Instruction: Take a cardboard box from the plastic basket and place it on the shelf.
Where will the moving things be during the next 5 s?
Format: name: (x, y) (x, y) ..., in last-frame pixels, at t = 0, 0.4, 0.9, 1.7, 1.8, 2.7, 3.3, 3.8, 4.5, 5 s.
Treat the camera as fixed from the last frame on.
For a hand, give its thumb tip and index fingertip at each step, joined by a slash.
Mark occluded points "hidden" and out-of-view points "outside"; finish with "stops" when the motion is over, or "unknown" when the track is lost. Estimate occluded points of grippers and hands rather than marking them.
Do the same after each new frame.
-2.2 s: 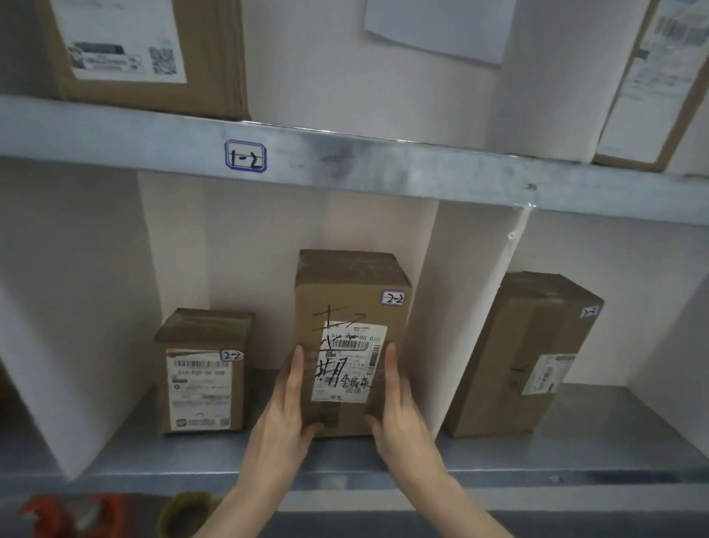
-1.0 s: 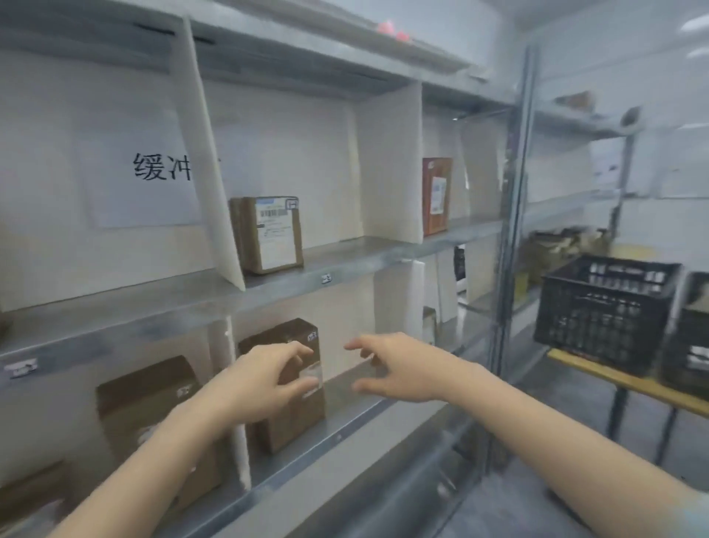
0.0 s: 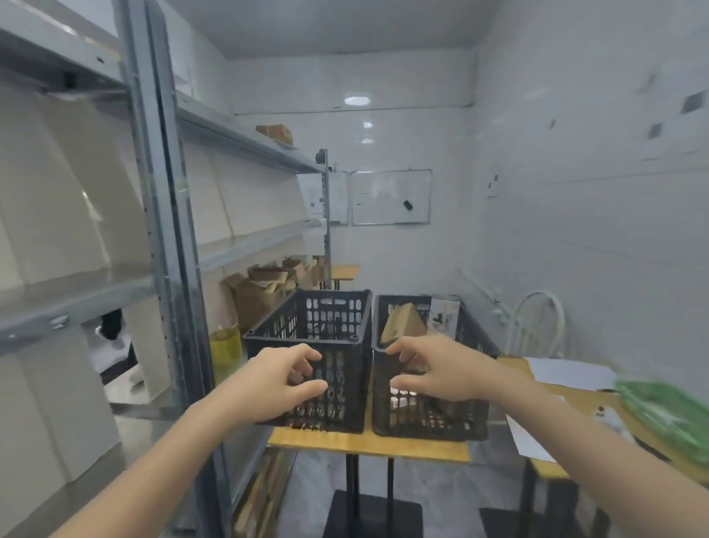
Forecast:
brown cardboard box with red print: (403, 326) (403, 326) (403, 326) (399, 325) (399, 327) (409, 317) (413, 301) (406, 293) stops
left hand: (327, 380)/(324, 355) (373, 324)/(376, 310) (392, 301)/(393, 291) (396, 315)/(397, 308) (397, 318)/(395, 311) (412, 315)/(400, 308) (413, 309)/(402, 293) (406, 294)/(397, 284) (402, 305)/(387, 286) (408, 313)/(388, 284)
right hand: (388, 378)/(382, 348) (406, 320)/(406, 305) (408, 297)/(409, 287) (400, 314)/(403, 302) (398, 318)/(401, 305) (406, 308)/(418, 299) (401, 299)/(423, 289) (406, 292)/(422, 280) (413, 289)/(418, 288) (405, 302)/(421, 280)

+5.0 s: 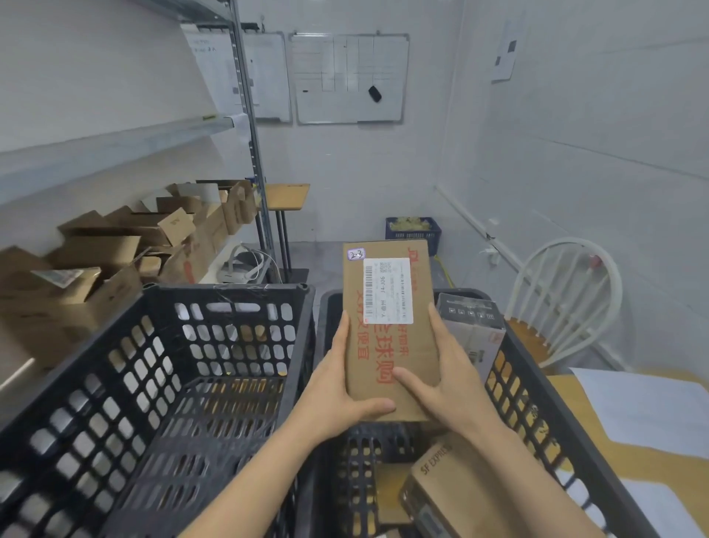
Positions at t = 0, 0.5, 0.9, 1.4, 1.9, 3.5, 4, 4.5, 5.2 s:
brown cardboard box with red print: (390, 331) (390, 325) (387, 327) (385, 325) (369, 293) hidden hidden hidden hidden
left hand: (399, 405)/(345, 308) (399, 411)/(355, 305) (401, 418)/(355, 307) (400, 409)/(349, 304) (386, 380)/(328, 267) unknown
right hand: (390, 369)/(433, 300) (382, 396)/(424, 305) (381, 399)/(428, 305) (384, 392)/(432, 303) (398, 333)/(416, 263) unknown

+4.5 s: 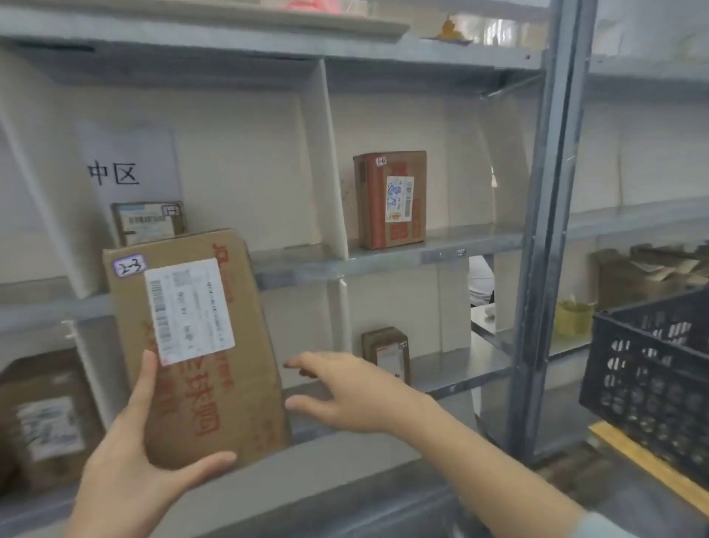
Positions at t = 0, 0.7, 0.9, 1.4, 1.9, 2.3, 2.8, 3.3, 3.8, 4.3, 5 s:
brown cardboard box with red print: (202, 353) (254, 405) (283, 408) (285, 387) (277, 385) (274, 368) (292, 344) (289, 349) (297, 349) (289, 350) hidden
left hand: (244, 477)/(159, 340) (303, 513)/(212, 398) (327, 510)/(237, 404) (311, 463)/(250, 379) (282, 452)/(252, 375) (278, 425)/(250, 358) (278, 398)/(264, 347) (283, 405)/(261, 358) (283, 410)/(271, 361) (269, 375)/(265, 358) (488, 361)/(499, 329)
right hand: (287, 397)/(287, 358) (325, 436)/(320, 399) (341, 437)/(332, 392) (326, 428)/(328, 358) (300, 424)/(308, 355) (298, 398)/(299, 338) (308, 380)/(312, 328) (308, 382)/(304, 335) (315, 382)/(318, 335) (302, 361)/(312, 321) (539, 367)/(545, 333)

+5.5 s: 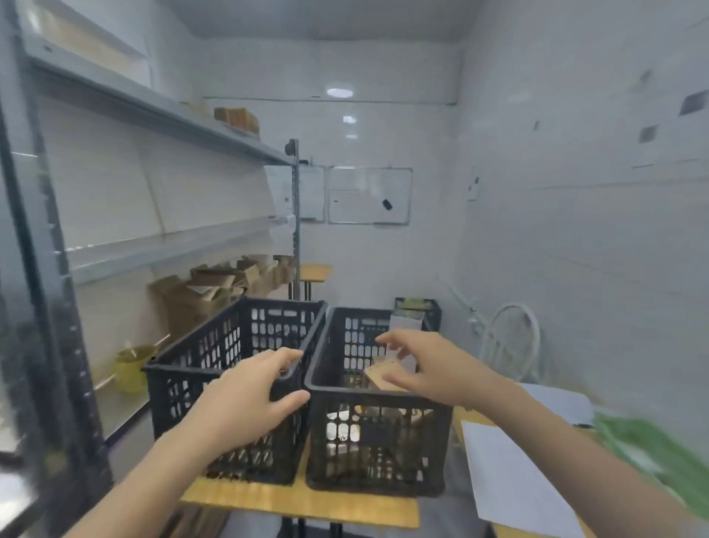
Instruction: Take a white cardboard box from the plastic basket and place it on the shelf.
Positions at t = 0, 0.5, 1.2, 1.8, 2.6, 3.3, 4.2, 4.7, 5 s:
white cardboard box: (404, 335) (404, 335) (401, 327) (405, 335) (374, 324) (365, 319) (369, 316) (373, 332) (375, 342)
left hand: (311, 389)/(307, 345) (368, 326)/(367, 305) (399, 313)/(398, 296) (394, 311)/(394, 301) (370, 323)/(361, 297) (363, 322)/(349, 300) (368, 334)/(351, 297) (358, 346)/(361, 319) (361, 350)/(363, 323)
right hand: (379, 367)/(373, 334) (400, 325)/(398, 306) (412, 315)/(413, 300) (410, 315)/(408, 301) (378, 310)/(396, 295) (371, 319)/(383, 303) (370, 326)/(386, 300) (379, 319)/(395, 294) (382, 330)/(392, 308)

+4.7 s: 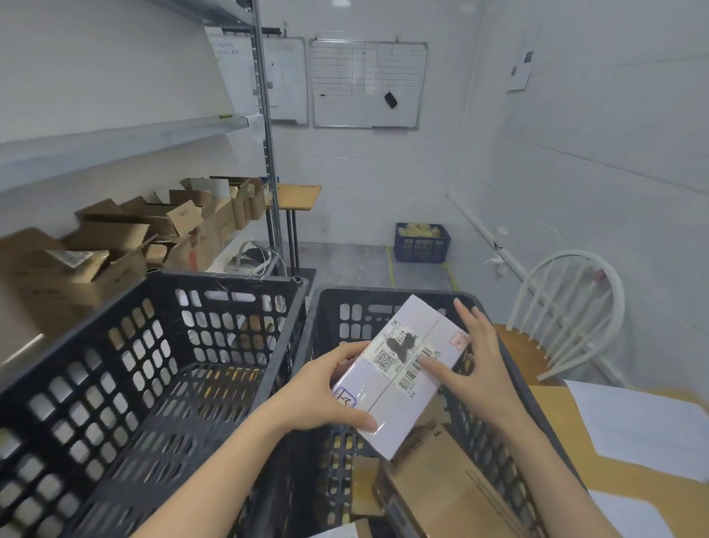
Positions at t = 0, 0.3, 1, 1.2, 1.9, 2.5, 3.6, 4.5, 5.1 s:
white cardboard box: (400, 375) (402, 383) (404, 395) (400, 395) (388, 378) (381, 359) (401, 359) (392, 335) (326, 339)
left hand: (373, 425)/(375, 348) (376, 422)/(378, 350) (397, 422)/(397, 402) (395, 418)/(394, 408) (403, 394)/(387, 378) (393, 385)/(376, 351) (408, 408)/(392, 335) (404, 373)/(383, 301) (340, 387)/(299, 284)
right hand: (419, 361)/(453, 299) (420, 373)/(438, 320) (427, 385)/(445, 341) (424, 388)/(448, 336) (426, 380)/(438, 334) (402, 391)/(425, 363) (407, 384)/(427, 330) (411, 351)/(427, 296) (399, 358)/(406, 293)

